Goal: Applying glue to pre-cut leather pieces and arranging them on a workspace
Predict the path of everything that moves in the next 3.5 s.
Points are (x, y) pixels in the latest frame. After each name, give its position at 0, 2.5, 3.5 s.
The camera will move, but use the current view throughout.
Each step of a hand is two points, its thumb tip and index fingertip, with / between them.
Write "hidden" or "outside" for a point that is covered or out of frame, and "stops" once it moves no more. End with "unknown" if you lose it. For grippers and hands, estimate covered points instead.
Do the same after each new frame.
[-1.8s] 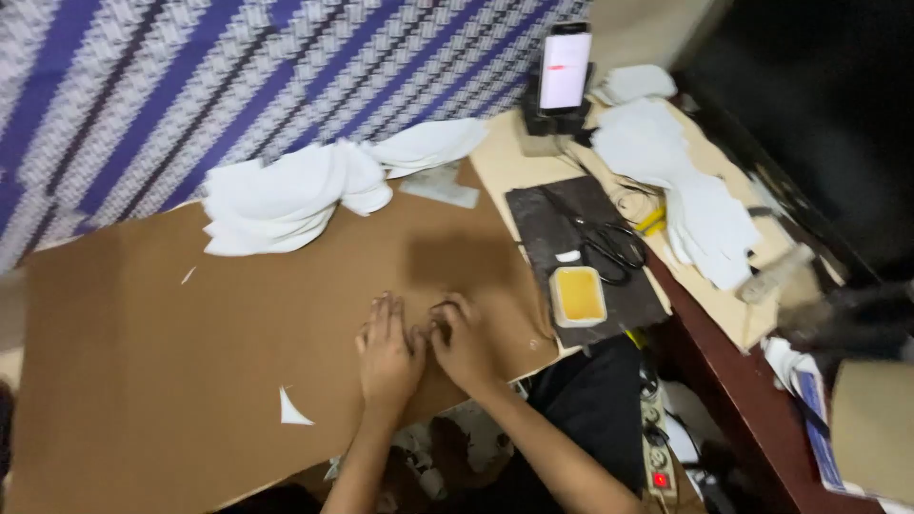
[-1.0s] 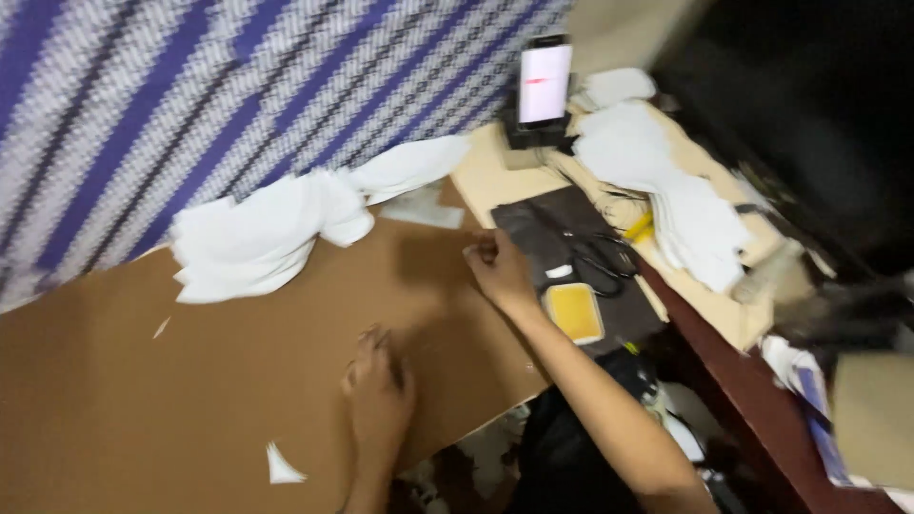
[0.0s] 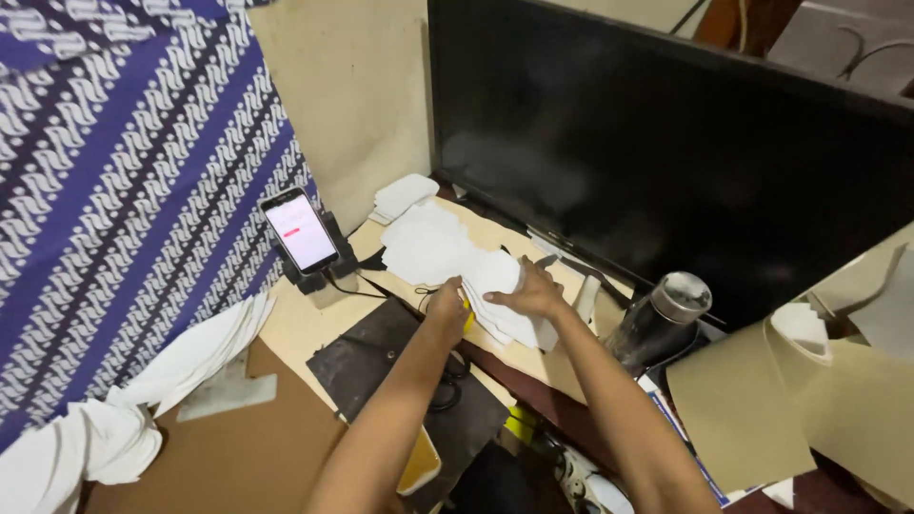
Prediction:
stack of white bow-shaped pieces: (460, 266) (472, 275) (148, 481)
left hand: (454, 279)/(451, 293) (439, 264)/(451, 265) outside/(95, 370)
right hand: (484, 295)/(522, 260) (447, 265)/(471, 249) (109, 459)/(114, 322)

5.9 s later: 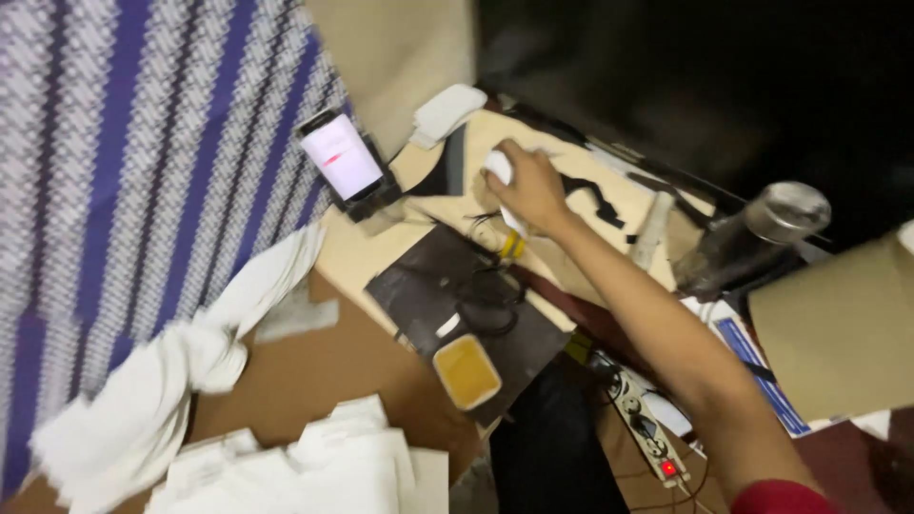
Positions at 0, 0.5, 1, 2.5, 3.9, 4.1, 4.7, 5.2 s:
stack of white bow-shaped pieces: (293, 474) (293, 474) (282, 460) (292, 497) outside outside stops
white bow-shaped leather piece: (501, 183) outside (243, 475) outside outside outside (213, 404) (206, 414)
right hand: (489, 180)/(495, 156) outside (337, 440)/(335, 403) (363, 437)/(351, 408) (355, 481)/(358, 438) (341, 417)/(359, 393) (300, 331)/(300, 320) (309, 339)/(309, 321)

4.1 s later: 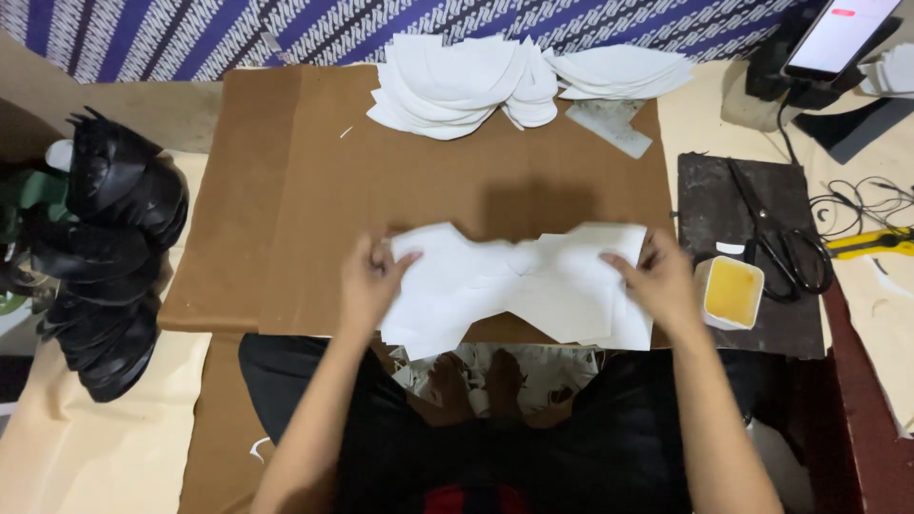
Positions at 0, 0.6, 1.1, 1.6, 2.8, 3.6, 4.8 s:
stack of white bow-shaped pieces: (507, 293) (507, 293) (507, 293) (507, 293) (502, 299) (514, 311) (553, 304)
white bow-shaped leather piece: (514, 260) (526, 162) (510, 165) (521, 165) stops
left hand: (418, 256)/(387, 262) (433, 149)/(430, 156) (447, 194)/(428, 166) (449, 187)/(439, 166) (435, 290)/(389, 261) (444, 301)/(413, 265) (462, 270)/(445, 242)
right hand: (608, 260)/(635, 259) (621, 175)/(622, 168) (602, 187)/(610, 176) (611, 190)/(616, 183) (555, 315)/(583, 269) (569, 322)/(593, 295) (609, 326)/(640, 306)

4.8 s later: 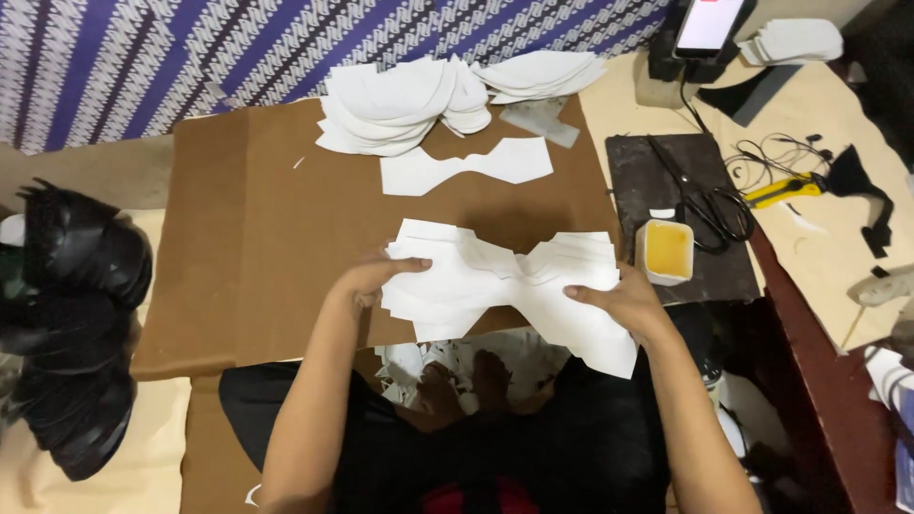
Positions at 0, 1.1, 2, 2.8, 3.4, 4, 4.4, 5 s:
stack of white bow-shaped pieces: (511, 286) (555, 325) (608, 414) (619, 404) (620, 407) (623, 406) (627, 398) (620, 400)
white bow-shaped leather piece: hidden hidden hidden hidden hidden (624, 410) (627, 411) (526, 313)
left hand: (425, 267)/(407, 246) (468, 294)/(455, 276) (529, 402)/(525, 376) (548, 385)/(515, 348) (565, 369)/(539, 358) (566, 376)/(541, 349) (551, 368)/(537, 367) (424, 293)/(418, 311)
right hand: (560, 295)/(588, 275) (625, 343)/(649, 313) (691, 432)/(705, 408) (736, 415)/(741, 398) (696, 436)/(712, 424) (697, 439)/(726, 428) (712, 440)/(733, 453) (633, 314)/(637, 316)

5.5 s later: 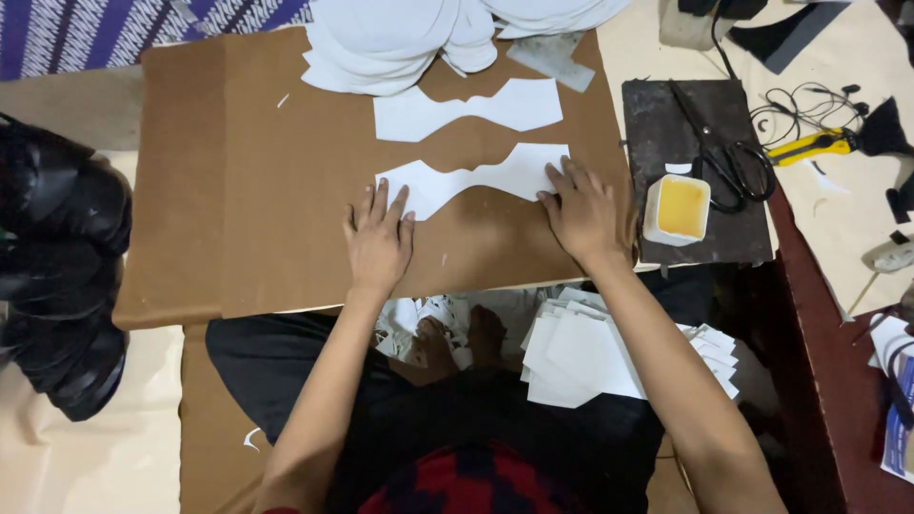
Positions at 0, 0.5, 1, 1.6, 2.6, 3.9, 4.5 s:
white bow-shaped leather piece: hidden hidden (647, 379) (656, 383) (471, 179) (482, 179) (482, 179)
left hand: (409, 215)/(408, 191) (406, 218)/(403, 194) (605, 371)/(588, 329) (578, 335)/(569, 326) (376, 203)/(366, 201) (589, 335)/(571, 330) (558, 335)/(553, 328)
right hand: (540, 196)/(548, 173) (561, 207)/(566, 187) (739, 399)/(753, 394) (759, 418)/(760, 422) (555, 165)/(574, 158) (695, 420)/(711, 414) (753, 416)/(751, 403)

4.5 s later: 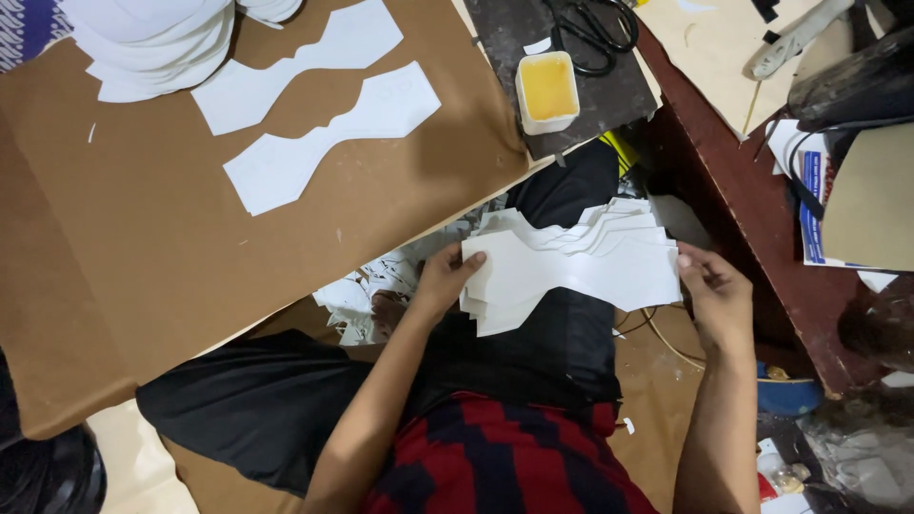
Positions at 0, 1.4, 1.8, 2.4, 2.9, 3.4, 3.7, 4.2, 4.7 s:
white bow-shaped leather piece: (568, 270) (321, 133) (322, 134) (321, 130) (321, 130) (321, 130) (321, 130) hidden hidden
white bow-shaped leather piece: hidden hidden hidden (554, 272) (553, 277) (567, 273) (541, 264) (351, 153) (329, 139)
left hand: (480, 260)/(477, 255) (232, 186)/(227, 198) (245, 177)/(215, 175) (496, 269)/(474, 258) (474, 256)/(456, 252) (451, 260)/(453, 268) (405, 259)/(407, 261) (238, 204)/(230, 211) (237, 186)/(222, 190)
right hand: (684, 263)/(680, 251) (390, 71)/(409, 60) (389, 83)/(387, 60) (648, 243)/(649, 237) (645, 285)/(663, 281) (673, 282)/(682, 279) (660, 264)/(663, 254) (439, 112)/(456, 102) (403, 102)/(415, 83)

